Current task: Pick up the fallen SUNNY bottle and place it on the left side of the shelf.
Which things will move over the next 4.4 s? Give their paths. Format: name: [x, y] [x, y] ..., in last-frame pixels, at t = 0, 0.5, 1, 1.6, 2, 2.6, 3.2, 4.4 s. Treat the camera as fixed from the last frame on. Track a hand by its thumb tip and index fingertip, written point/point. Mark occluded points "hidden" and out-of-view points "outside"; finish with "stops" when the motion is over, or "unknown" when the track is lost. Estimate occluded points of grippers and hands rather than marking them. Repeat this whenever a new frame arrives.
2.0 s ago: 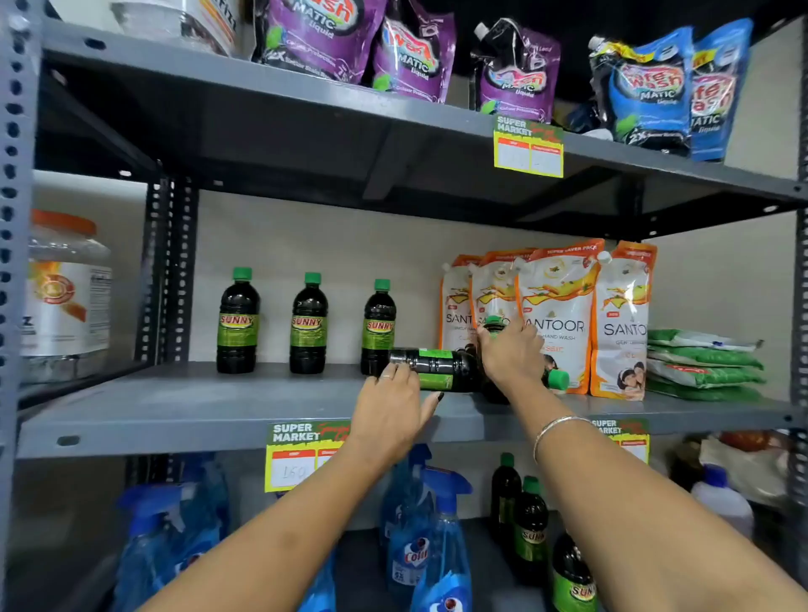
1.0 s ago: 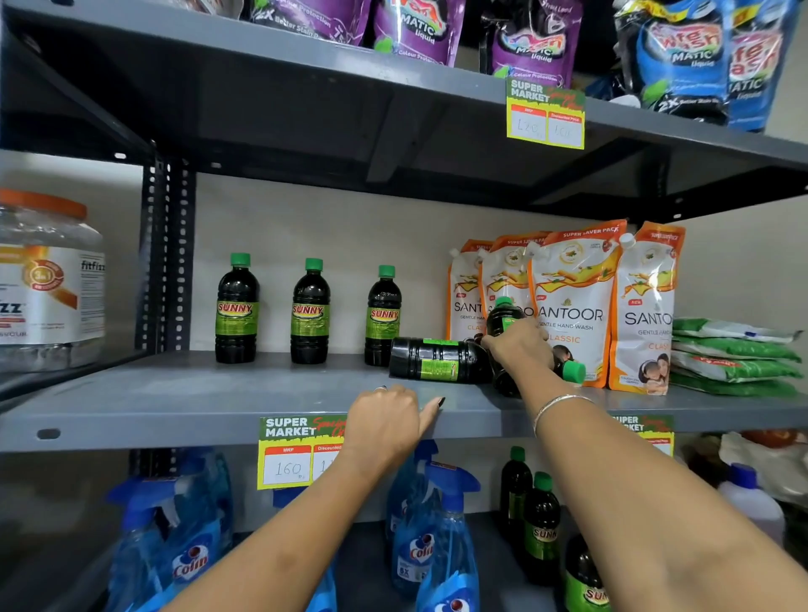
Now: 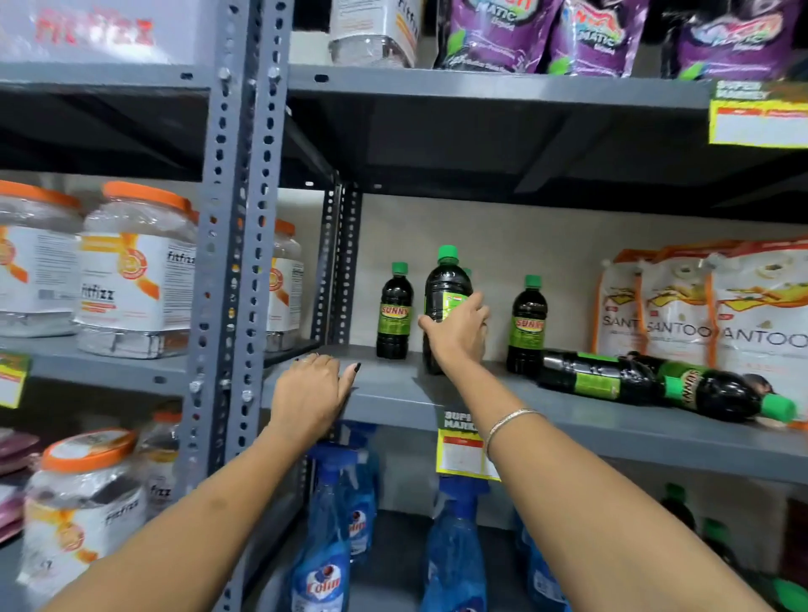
dark SUNNY bottle with green cap: [447, 310] [396, 315] [391, 315] [394, 318] [393, 319] [393, 318] [400, 318] [401, 320]
left hand: [353, 362]/[329, 389] [334, 370]/[314, 397] [334, 369]/[315, 400] [332, 370]/[315, 399] [331, 370]/[316, 398] [331, 370]/[316, 397] [328, 371]/[315, 399] [335, 371]/[321, 397]
right hand: [420, 316]/[472, 298] [367, 322]/[422, 300] [353, 331]/[414, 308] [366, 345]/[414, 336] [371, 354]/[407, 345] [371, 349]/[409, 340] [374, 349]/[417, 339] [385, 332]/[439, 316]

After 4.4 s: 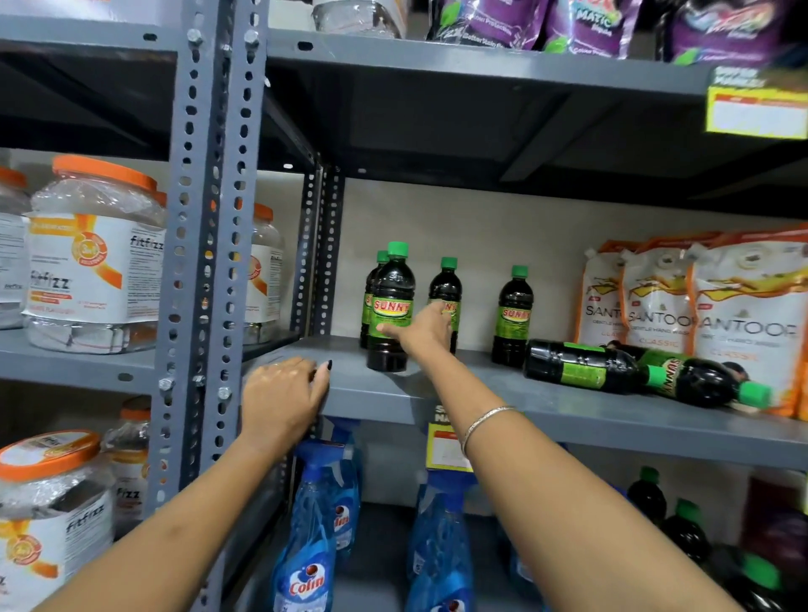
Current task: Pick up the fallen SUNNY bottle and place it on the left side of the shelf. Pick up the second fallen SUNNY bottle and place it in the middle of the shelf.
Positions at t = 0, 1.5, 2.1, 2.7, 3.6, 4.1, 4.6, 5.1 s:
dark SUNNY bottle with green cap: [590, 367] [588, 359] [508, 311] [464, 314] stops
left hand: [326, 365]/[311, 392] [528, 386]/[495, 406] [412, 394]/[393, 396] [369, 383]/[353, 400] stops
right hand: [378, 324]/[432, 306] [587, 367]/[565, 329] [504, 317]/[470, 295] [470, 327]/[428, 316] [484, 321]/[498, 274] [443, 347]/[487, 334] [446, 347]/[487, 338] [441, 350]/[485, 340]

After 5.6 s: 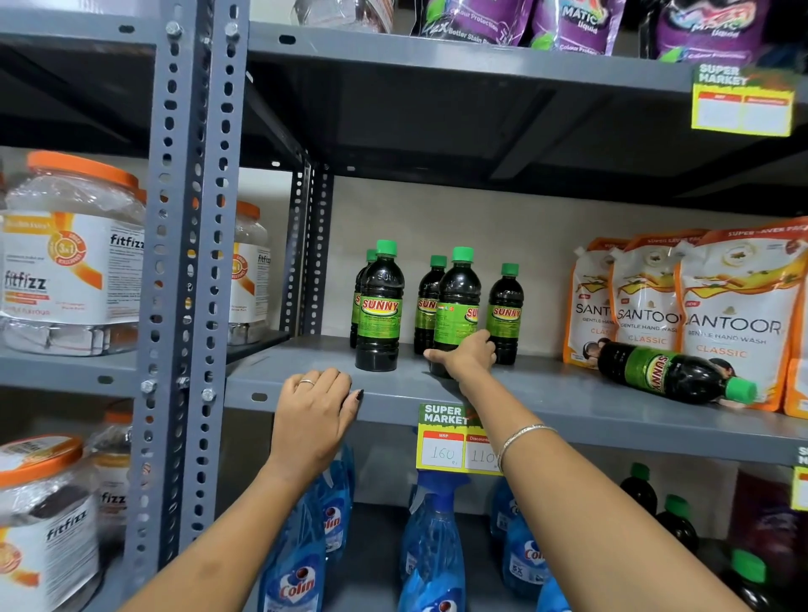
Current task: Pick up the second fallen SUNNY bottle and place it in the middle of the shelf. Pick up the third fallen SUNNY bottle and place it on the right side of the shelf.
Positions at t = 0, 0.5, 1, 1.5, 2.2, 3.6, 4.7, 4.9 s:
dark SUNNY bottle with green cap: [665, 372] [665, 372] [665, 372] [665, 372] [664, 371] [635, 353] [518, 322] [520, 321]
left hand: [352, 387]/[339, 398] [352, 386]/[339, 397] [353, 386]/[339, 397] [398, 377]/[384, 389] [582, 398]/[541, 400] [575, 399]/[537, 425] [376, 374]/[361, 391] [368, 373]/[352, 394]
right hand: [428, 349]/[476, 337] [425, 345]/[476, 335] [428, 348]/[478, 336] [455, 346]/[511, 328] [659, 369]/[680, 342] [613, 370]/[593, 329] [522, 342]/[483, 330] [518, 341]/[485, 325]

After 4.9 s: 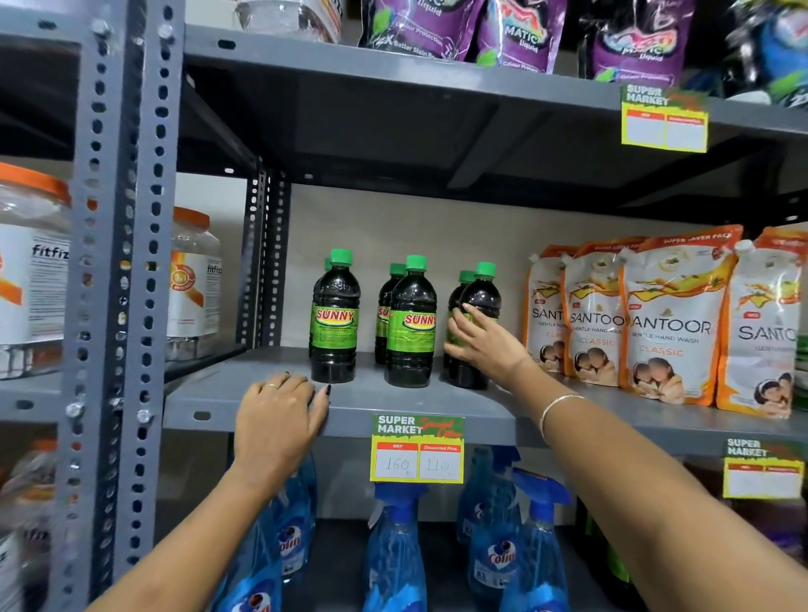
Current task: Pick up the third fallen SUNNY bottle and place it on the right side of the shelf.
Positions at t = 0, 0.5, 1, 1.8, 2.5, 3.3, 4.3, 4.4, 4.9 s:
right hand: [474, 347]/[442, 333] [472, 351]/[440, 325] [444, 352]/[496, 340] [462, 352]/[497, 346] [459, 350]/[499, 342] [449, 350]/[505, 336] [459, 343]/[505, 336] [460, 348]/[506, 335] [468, 347]/[509, 340]

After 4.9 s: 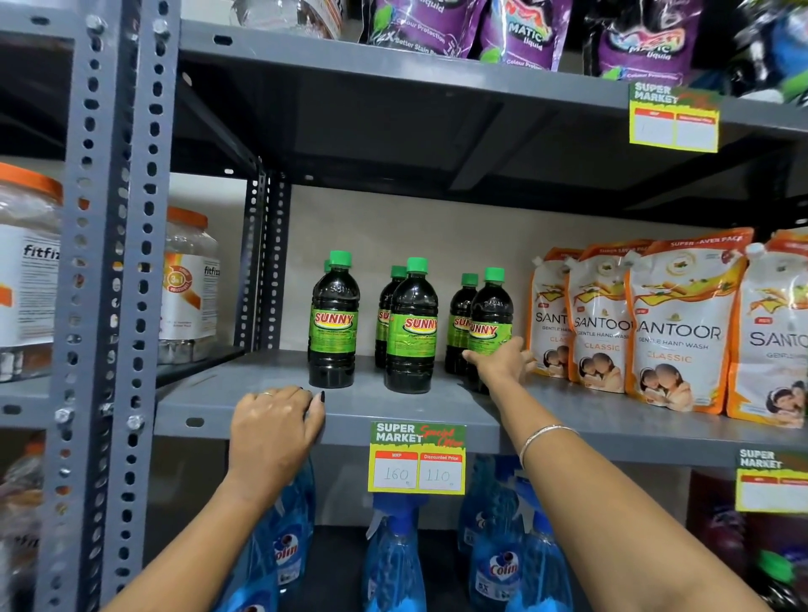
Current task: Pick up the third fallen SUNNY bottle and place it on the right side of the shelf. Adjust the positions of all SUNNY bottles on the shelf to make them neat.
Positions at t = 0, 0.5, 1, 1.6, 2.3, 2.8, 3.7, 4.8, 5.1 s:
dark SUNNY bottle with green cap: [333, 324] [333, 324] [333, 324] [333, 324] [333, 324] [333, 324] [324, 323] [308, 324] [307, 324]
dark SUNNY bottle with green cap: [412, 329] [412, 329] [412, 329] [412, 329] [412, 329] [412, 329] [409, 329] [391, 326] [392, 327]
left hand: [315, 392]/[300, 422] [312, 393]/[297, 424] [312, 392]/[297, 425] [312, 392]/[299, 424] [313, 391]/[299, 425] [322, 362]/[302, 388] [342, 357]/[307, 343] [330, 357]/[290, 339] [327, 357]/[293, 339]
right hand: [469, 351]/[512, 344] [469, 351]/[508, 346] [469, 363]/[503, 351] [464, 365]/[515, 347] [465, 366]/[518, 344] [463, 333]/[498, 306] [380, 353]/[429, 347] [361, 352]/[412, 344] [360, 352]/[411, 344]

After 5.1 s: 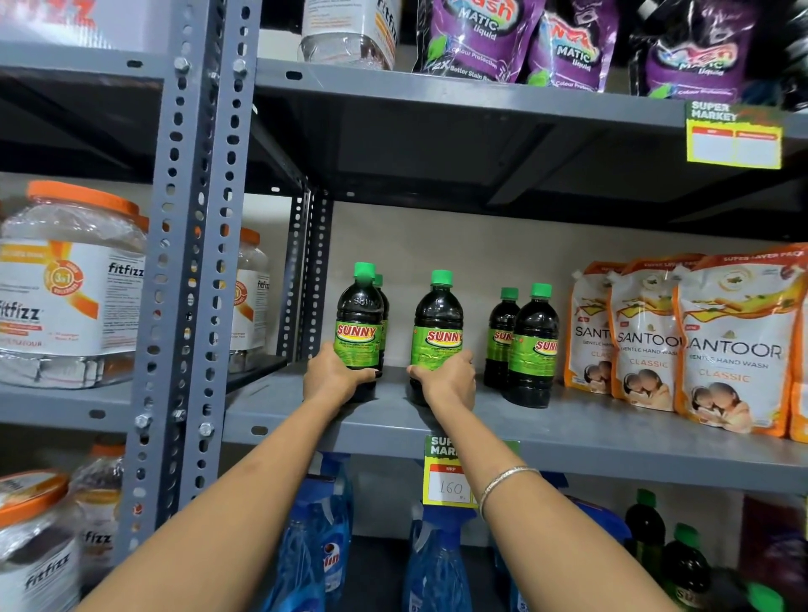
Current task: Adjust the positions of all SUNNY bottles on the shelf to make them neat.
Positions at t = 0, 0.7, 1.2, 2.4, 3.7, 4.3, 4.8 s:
left hand: [376, 370]/[342, 351] [375, 371]/[349, 353] [381, 366]/[336, 340] [448, 380]/[413, 363] [449, 381]/[426, 363] [455, 385]/[421, 363] [449, 386]/[428, 365]
right hand: [408, 365]/[456, 358] [410, 365]/[457, 358] [405, 367]/[457, 357] [509, 380]/[555, 373] [506, 382]/[569, 373] [513, 382]/[561, 371] [514, 382]/[560, 371]

